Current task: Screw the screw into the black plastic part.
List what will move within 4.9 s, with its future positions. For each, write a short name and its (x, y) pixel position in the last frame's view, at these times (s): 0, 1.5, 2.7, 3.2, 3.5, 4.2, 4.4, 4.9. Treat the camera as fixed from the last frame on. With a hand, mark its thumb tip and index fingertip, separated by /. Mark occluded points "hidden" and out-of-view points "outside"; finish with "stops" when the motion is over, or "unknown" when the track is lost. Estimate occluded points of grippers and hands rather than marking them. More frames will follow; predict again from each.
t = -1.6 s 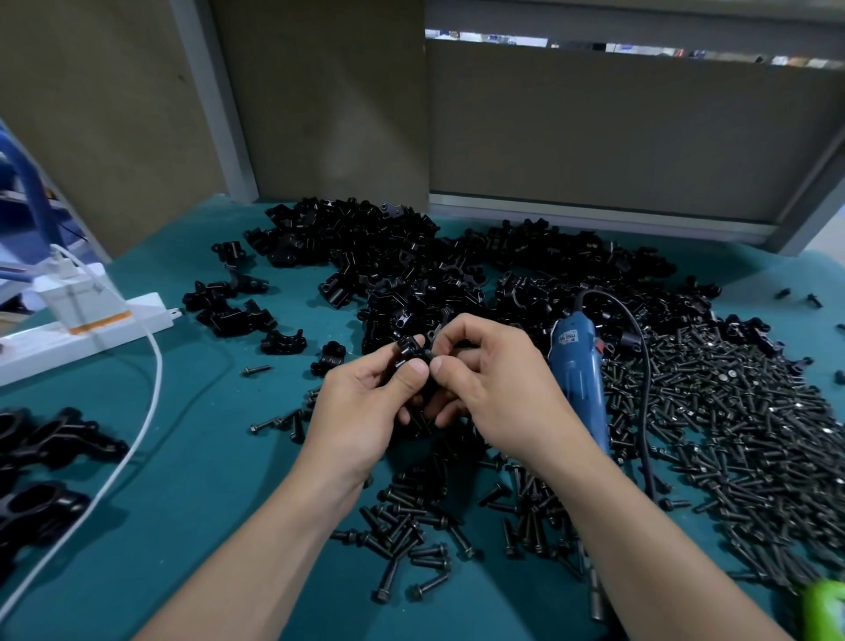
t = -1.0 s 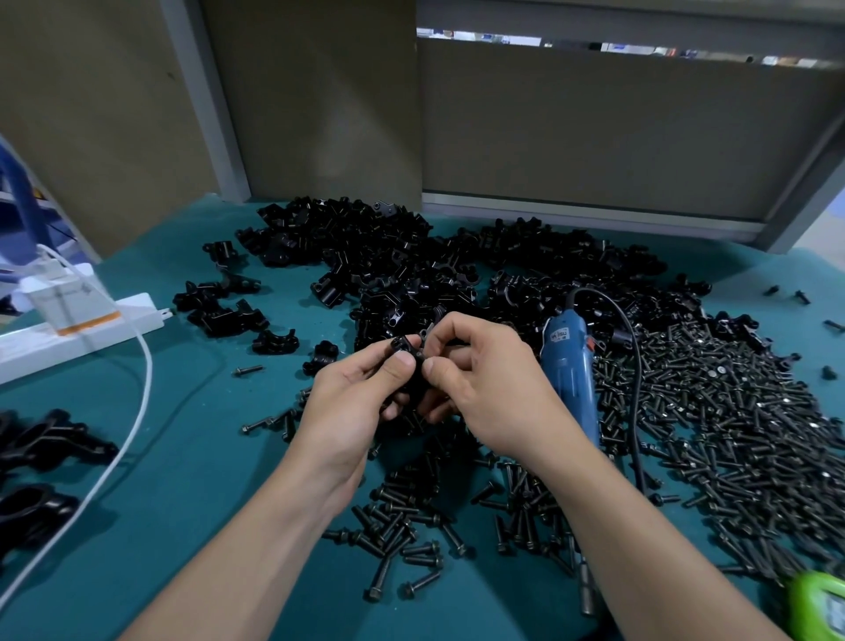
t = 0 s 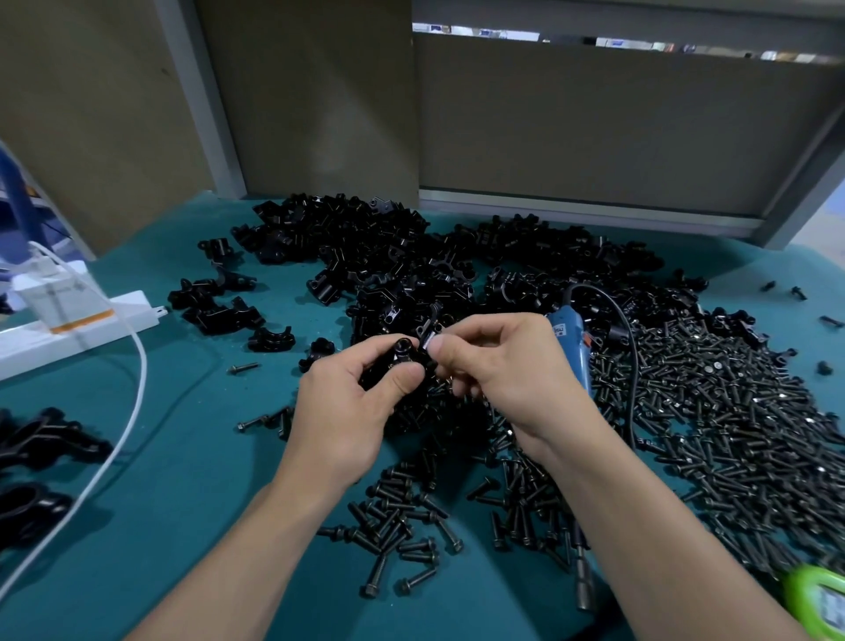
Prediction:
blue electric screwdriver: (581, 383) (581, 383) (581, 383) (581, 383) (581, 383) (581, 383) (581, 383) (568, 414)
black plastic clamp: (395, 365) (397, 370) (399, 369) (399, 374) (398, 373) (397, 374) (403, 381) (399, 373)
left hand: (421, 361)/(428, 334) (426, 375)/(417, 331) (418, 383)/(420, 339) (424, 380)/(425, 344) (422, 377)/(423, 339) (419, 379)/(428, 345) (429, 387)/(433, 352) (424, 370)/(434, 352)
right hand: (426, 346)/(430, 352) (414, 338)/(432, 375) (426, 337)/(436, 375) (426, 348)/(431, 379) (427, 348)/(430, 380) (417, 350)/(427, 382) (423, 348)/(437, 389) (521, 402)/(585, 414)

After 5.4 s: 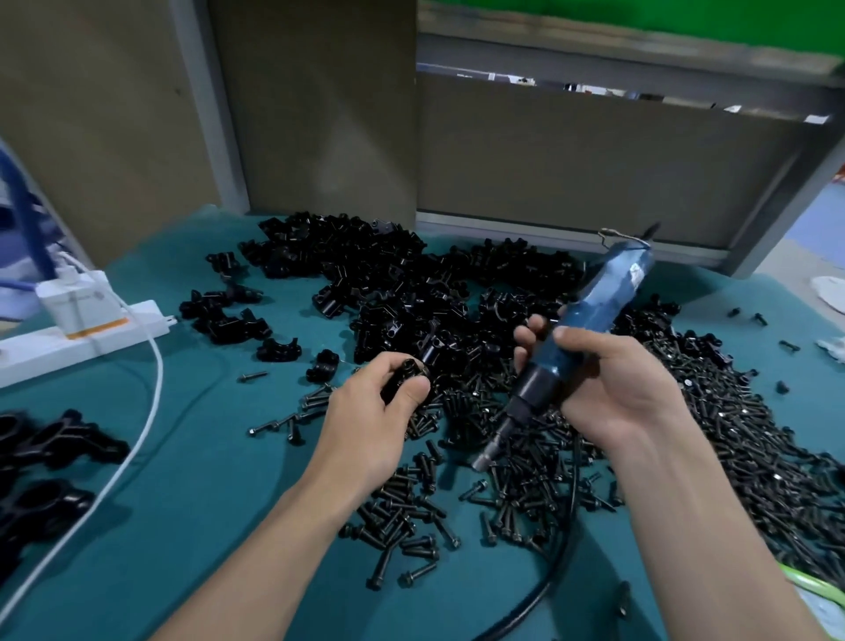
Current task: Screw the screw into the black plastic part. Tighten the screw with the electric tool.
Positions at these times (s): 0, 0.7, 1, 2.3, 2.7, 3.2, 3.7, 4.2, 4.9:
blue electric screwdriver: (570, 341) (569, 349) (594, 349) (608, 346) (613, 341) (599, 346) (600, 345) (597, 345) (595, 341)
black plastic clamp: (403, 379) (394, 380) (416, 388) (426, 398) (425, 400) (429, 401) (422, 400) (421, 398) (422, 407)
dark metal screw: (421, 369) (416, 370) (437, 378) (454, 393) (452, 394) (452, 395) (446, 394) (443, 393) (437, 399)
left hand: (425, 369)/(424, 361) (416, 376)/(421, 373) (441, 388)/(444, 375) (451, 401)/(449, 380) (449, 406)/(449, 384) (450, 405)/(459, 388) (444, 408)/(435, 371) (445, 405)/(441, 370) (462, 430)/(463, 390)
right hand: (543, 336)/(550, 314) (537, 300)/(542, 306) (566, 295)/(575, 303) (590, 317)/(609, 315) (589, 313)/(607, 315) (583, 310)/(597, 311) (587, 306)/(597, 314) (579, 310)/(593, 316) (579, 304)/(589, 309)

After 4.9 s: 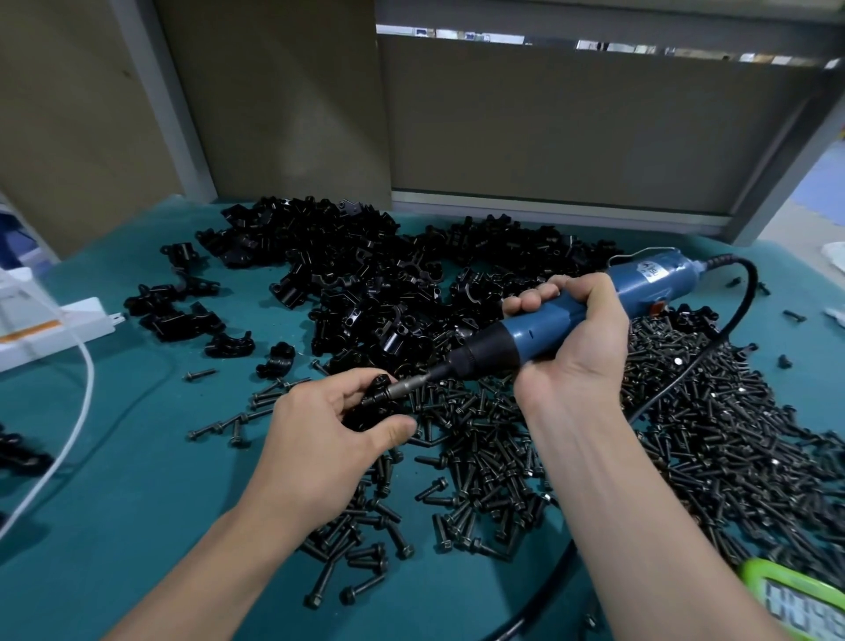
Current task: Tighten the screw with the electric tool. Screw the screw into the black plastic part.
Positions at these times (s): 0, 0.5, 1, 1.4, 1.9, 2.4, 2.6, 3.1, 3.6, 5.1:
blue electric screwdriver: (557, 321) (560, 305) (534, 322) (507, 336) (503, 342) stops
black plastic clamp: (370, 403) (360, 395) (325, 377) (349, 388) (344, 388) (382, 410) stops
dark metal screw: hidden hidden hidden hidden hidden (457, 393) (426, 397) (412, 403) (416, 405) (420, 396)
left hand: (418, 427)/(413, 383) (409, 419)/(397, 372) (360, 383)/(359, 357) (376, 395)/(377, 362) (389, 406)/(365, 361) (422, 429)/(400, 384) (422, 431)/(402, 385) (422, 439)/(408, 392) (414, 441)/(407, 392) (419, 438)/(420, 389)
right hand: (547, 280)/(558, 286) (551, 277)/(551, 252) (514, 313)/(519, 301) (521, 321)/(530, 354) (494, 429)/(473, 430) (465, 390)/(463, 387) (429, 408)/(438, 404) (410, 399)/(430, 429) (426, 411)/(426, 428) (423, 396)/(429, 435)

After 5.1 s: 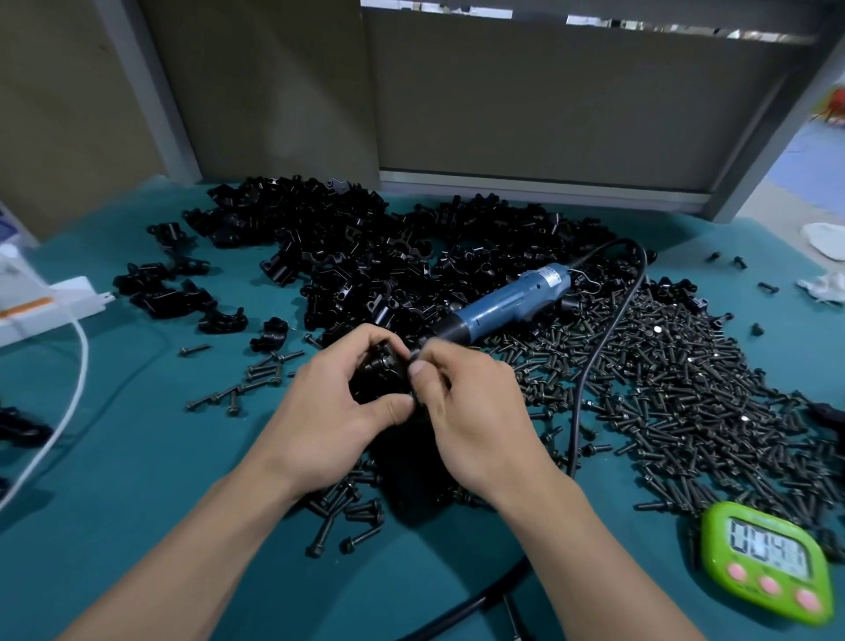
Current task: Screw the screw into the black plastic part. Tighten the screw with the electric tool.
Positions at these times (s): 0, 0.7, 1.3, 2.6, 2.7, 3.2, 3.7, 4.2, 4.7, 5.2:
blue electric screwdriver: (492, 311) (492, 311) (488, 307) (518, 286) (523, 295) (547, 312) (534, 310) (524, 318) (516, 321) (525, 298)
black plastic clamp: (380, 373) (375, 370) (345, 361) (355, 363) (361, 368) (367, 370) (361, 375) (351, 376) (349, 378) (352, 395)
dark metal screw: (411, 361) (407, 359) hidden hidden hidden (396, 372) (386, 378) (376, 384) (374, 389) hidden
left hand: (410, 401)/(410, 354) (408, 395)/(402, 355) (370, 370)/(361, 342) (384, 380)/(378, 346) (389, 387)/(382, 349) (396, 390)/(387, 357) (390, 392)/(382, 357) (386, 396)/(372, 357) (374, 399)/(376, 375) (370, 394)/(375, 378)
right hand: (414, 361)/(420, 397) (411, 357)/(418, 396) (468, 279)/(489, 323) (488, 247)/(500, 256) (495, 254)/(510, 265) (527, 275)/(542, 285) (510, 273)/(530, 281) (499, 284)/(517, 290) (491, 289)/(509, 294) (495, 266)/(511, 256)

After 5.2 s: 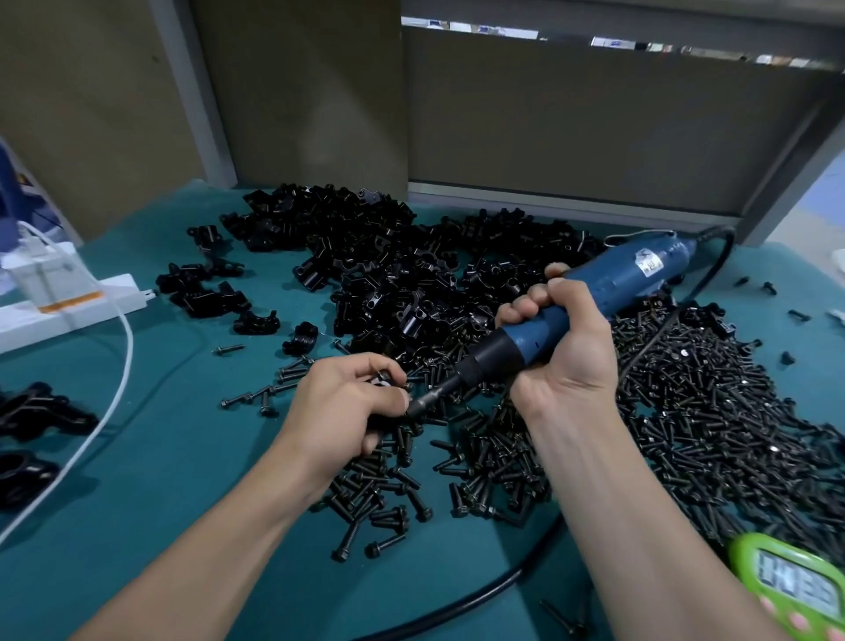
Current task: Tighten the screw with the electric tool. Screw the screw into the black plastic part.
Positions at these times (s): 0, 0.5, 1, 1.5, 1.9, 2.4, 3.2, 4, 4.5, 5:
blue electric screwdriver: (557, 317) (601, 331) (505, 350) (496, 358) stops
black plastic clamp: (383, 403) (360, 395) (349, 370) (234, 319) outside outside hidden hidden hidden hidden
black plastic clamp half: hidden hidden hidden hidden hidden hidden hidden (367, 312) (344, 347) (359, 352)
left hand: (399, 402)/(406, 388) (378, 376)/(390, 379) (344, 340)/(371, 350) (240, 302)/(245, 286) outside outside (380, 374)/(383, 295) (351, 302)/(363, 279) (339, 368)/(354, 308) (349, 343)/(368, 326)
right hand: (528, 284)/(545, 276) (593, 290)/(584, 287) (490, 318)/(510, 330) (239, 342)/(212, 341) outside (209, 303)/(243, 263) (382, 329)/(372, 287) (374, 321)/(366, 296) (361, 314)/(347, 327) (363, 363)/(350, 350)

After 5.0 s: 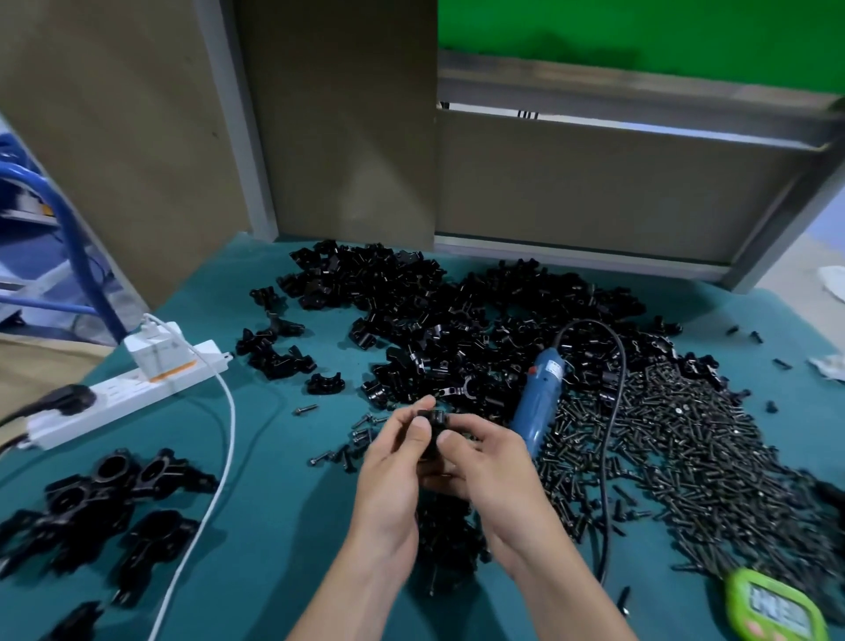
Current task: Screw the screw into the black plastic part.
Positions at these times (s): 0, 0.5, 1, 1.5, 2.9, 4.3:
black plastic clamp half: (433, 426) (452, 420) (462, 412) (434, 380) (453, 386) (451, 420)
black plastic clamp half: hidden hidden hidden (517, 328) (475, 381) (471, 405)
left hand: (425, 418)/(440, 404) (462, 435)/(468, 421) (461, 411)/(484, 396) (430, 375)/(449, 373) (462, 394)/(477, 393) (459, 413)/(478, 392)
right hand: (436, 434)/(424, 422) (454, 436)/(458, 438) (475, 431)/(478, 415) (527, 346)/(518, 314) (473, 397)/(454, 385) (471, 422)/(474, 393)

